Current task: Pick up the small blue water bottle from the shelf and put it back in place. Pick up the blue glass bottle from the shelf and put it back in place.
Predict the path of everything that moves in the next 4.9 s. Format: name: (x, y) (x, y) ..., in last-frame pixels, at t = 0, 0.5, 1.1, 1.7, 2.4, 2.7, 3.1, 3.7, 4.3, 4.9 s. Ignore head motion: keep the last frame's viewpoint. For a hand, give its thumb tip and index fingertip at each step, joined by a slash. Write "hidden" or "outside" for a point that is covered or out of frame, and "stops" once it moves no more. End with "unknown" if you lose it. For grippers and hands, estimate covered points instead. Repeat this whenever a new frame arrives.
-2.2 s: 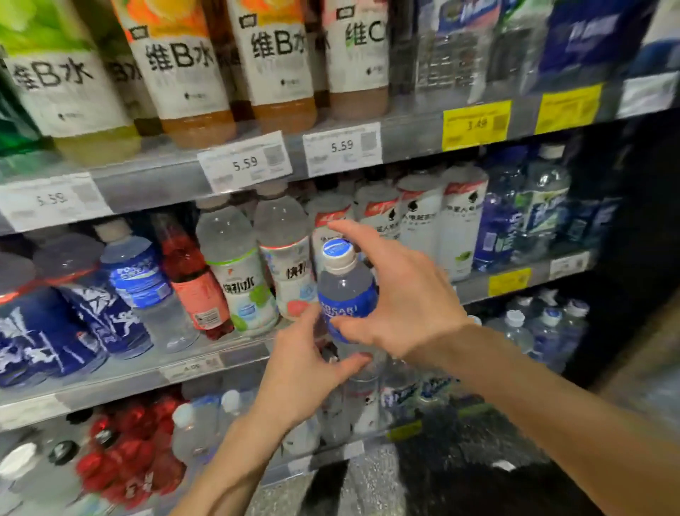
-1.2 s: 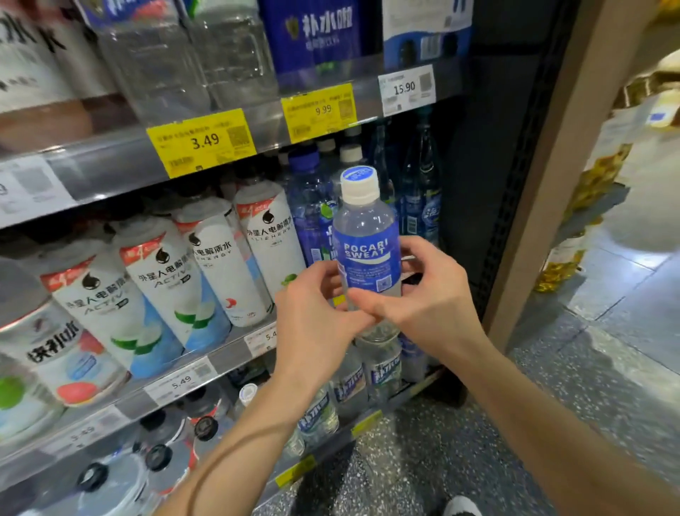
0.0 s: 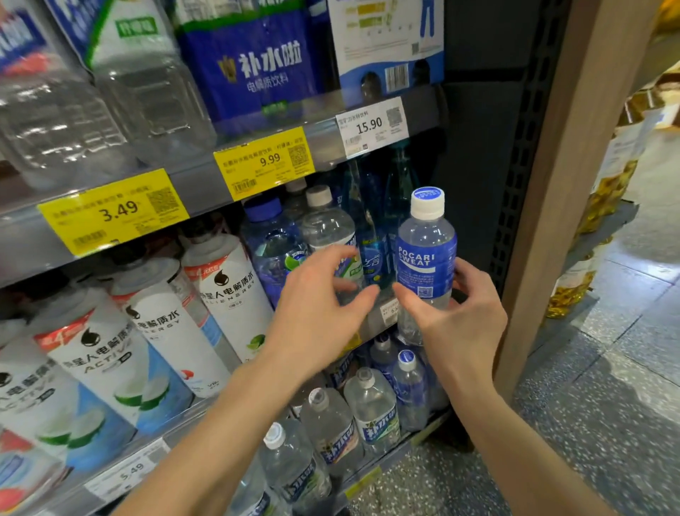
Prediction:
small Pocari Sweat bottle with blue label: (425, 268) (454, 256) (472, 240) (426, 226) (413, 208) (410, 207) (412, 219) stops
teal glass-style bottle with turquoise cap: (399, 197) (406, 222) (410, 225) (338, 302) (306, 312) (305, 305) (265, 347) outside hidden hidden
left hand: (378, 284)/(363, 246) (424, 177)/(397, 161) (405, 178)/(393, 170) (335, 241)/(343, 233) (314, 256)/(320, 247) (312, 252)/(315, 246) (292, 285)/(291, 266) outside outside outside
right hand: (397, 284)/(443, 253) (430, 269)/(468, 245) (441, 255)/(483, 235) (398, 249)/(433, 223) (391, 230)/(428, 204) (392, 241)/(427, 206) (321, 296)/(299, 296) outside outside outside

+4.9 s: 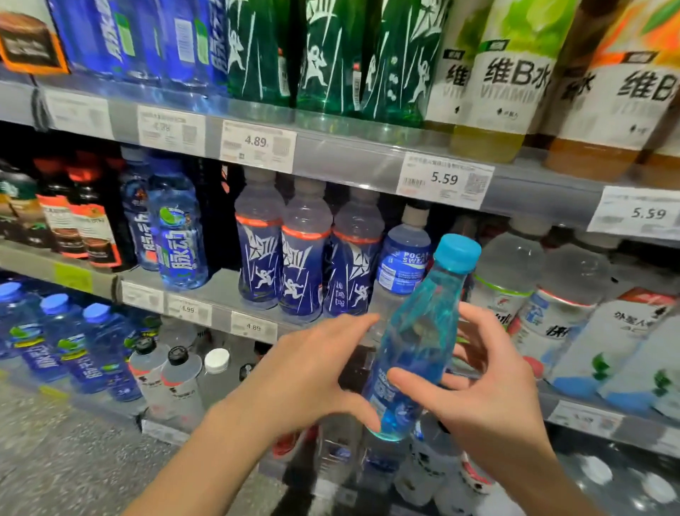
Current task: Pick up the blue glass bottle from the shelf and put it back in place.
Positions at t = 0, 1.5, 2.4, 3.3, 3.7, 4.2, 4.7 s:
small Pocari Sweat bottle with blue label: (399, 268) (364, 292) (312, 307) (375, 328) (521, 398) outside outside
teal glass-style bottle with turquoise cap: (416, 340) (450, 318) (395, 271) (405, 265) (405, 265) hidden hidden
left hand: (388, 426)/(392, 306) (391, 313)/(357, 244) (344, 319)/(312, 253) (406, 348)/(386, 280) (586, 439)/(560, 351) outside outside
right hand: (391, 385)/(428, 313) (418, 354)/(463, 291) (371, 285)/(424, 242) (404, 372)/(399, 306) (521, 463)/(536, 364) outside outside

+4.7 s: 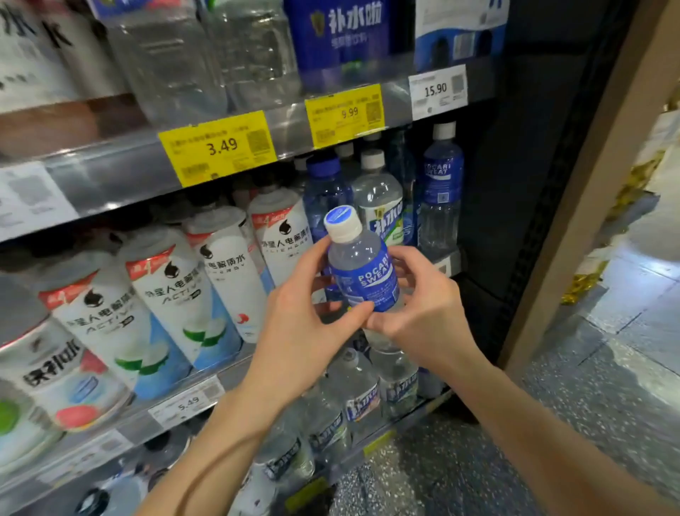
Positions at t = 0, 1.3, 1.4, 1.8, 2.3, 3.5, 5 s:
small Pocari Sweat bottle with blue label: (367, 279) (481, 217) (484, 217) (495, 215) (486, 198) (416, 189) hidden
teal glass-style bottle with turquoise cap: (402, 181) (420, 199) (425, 199) (452, 187) (411, 270) (362, 265) outside
left hand: (372, 306)/(346, 237) (440, 139)/(425, 141) (446, 139)/(429, 138) (470, 134)/(456, 141) (414, 204)/(420, 203) (360, 203)/(358, 204) outside
right hand: (357, 317)/(371, 264) (452, 237)/(493, 205) (455, 235)/(496, 205) (465, 232)/(506, 203) (452, 226)/(493, 191) (405, 224)/(442, 186) outside

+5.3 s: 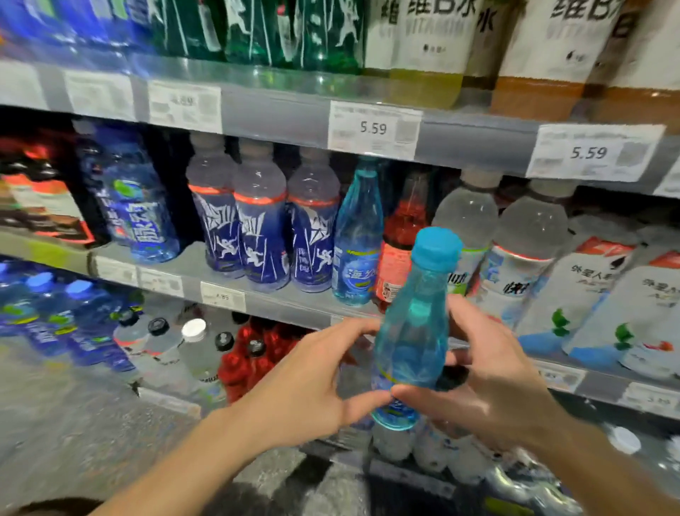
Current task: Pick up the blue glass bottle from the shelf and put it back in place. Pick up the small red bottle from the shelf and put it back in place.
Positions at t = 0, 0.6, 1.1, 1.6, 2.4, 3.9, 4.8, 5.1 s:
teal glass-style bottle with turquoise cap: (412, 332) (404, 289) (447, 289) (455, 296) (407, 251) (402, 239) stops
small red bottle with black cap: (401, 243) (401, 243) (408, 224) (363, 237) (291, 248) (304, 274) (248, 375) (261, 373)
left hand: (400, 390)/(397, 329) (361, 303)/(363, 276) (424, 248)/(400, 205) (372, 221)/(361, 206) (296, 231)/(284, 215) (313, 258)/(306, 239) (261, 361)/(259, 349) (263, 365)/(260, 355)
right hand: (395, 390)/(406, 313) (363, 339)/(389, 281) (407, 343)/(431, 277) (412, 350)/(441, 283) (368, 287)/(403, 236) (289, 307)/(293, 261) (247, 357)/(250, 326) (246, 353)/(255, 331)

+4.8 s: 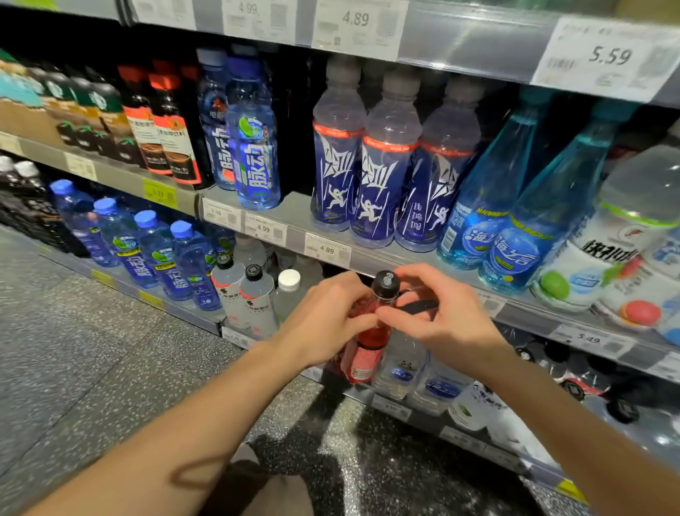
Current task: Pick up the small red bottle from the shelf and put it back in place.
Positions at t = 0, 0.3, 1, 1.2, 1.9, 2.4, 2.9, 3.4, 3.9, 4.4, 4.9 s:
small red bottle with black cap: (370, 330) (372, 329) (363, 343) (365, 339) (369, 337) (367, 340) (365, 344) (374, 340) stops
left hand: (385, 318)/(375, 306) (375, 322)/(369, 311) (331, 327)/(368, 289) (333, 313)/(358, 293) (331, 306)/(357, 297) (327, 309)/(352, 303) (335, 305)/(352, 301) (343, 310)/(357, 283) (354, 264)/(344, 251) (368, 232)/(354, 207) (364, 206)/(348, 177)
right hand: (379, 312)/(385, 281) (366, 307)/(374, 287) (367, 322)/(371, 300) (367, 317)/(370, 297) (368, 318)/(375, 303) (366, 320)/(379, 301) (356, 321)/(377, 296) (386, 328)/(388, 309) (394, 277)/(399, 247) (382, 241)/(394, 199) (380, 211)/(392, 161)

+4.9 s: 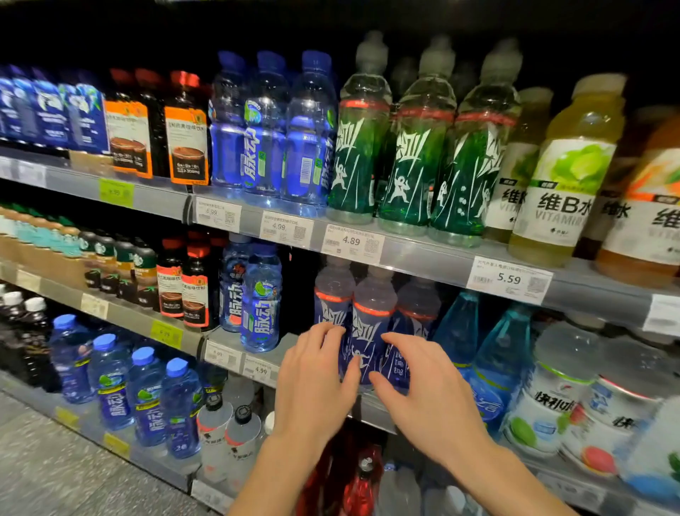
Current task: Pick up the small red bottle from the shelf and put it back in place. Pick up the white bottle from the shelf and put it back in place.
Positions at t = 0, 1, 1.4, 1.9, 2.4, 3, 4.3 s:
white bottle with lime label and white cap: (550, 392) (550, 392) (550, 392) (550, 392) (557, 390) (544, 423) (302, 443)
left hand: (356, 360)/(343, 334) (398, 394)/(399, 354) (454, 410)/(451, 384) (555, 422)/(548, 370) (542, 423)/(538, 374) (552, 484)/(526, 399) (229, 453)/(252, 393)
right hand: (372, 370)/(378, 328) (434, 395)/(438, 359) (497, 420)/(497, 385) (560, 371)/(606, 350) (568, 394)/(609, 341) (547, 458)/(614, 394) (276, 439)/(300, 401)

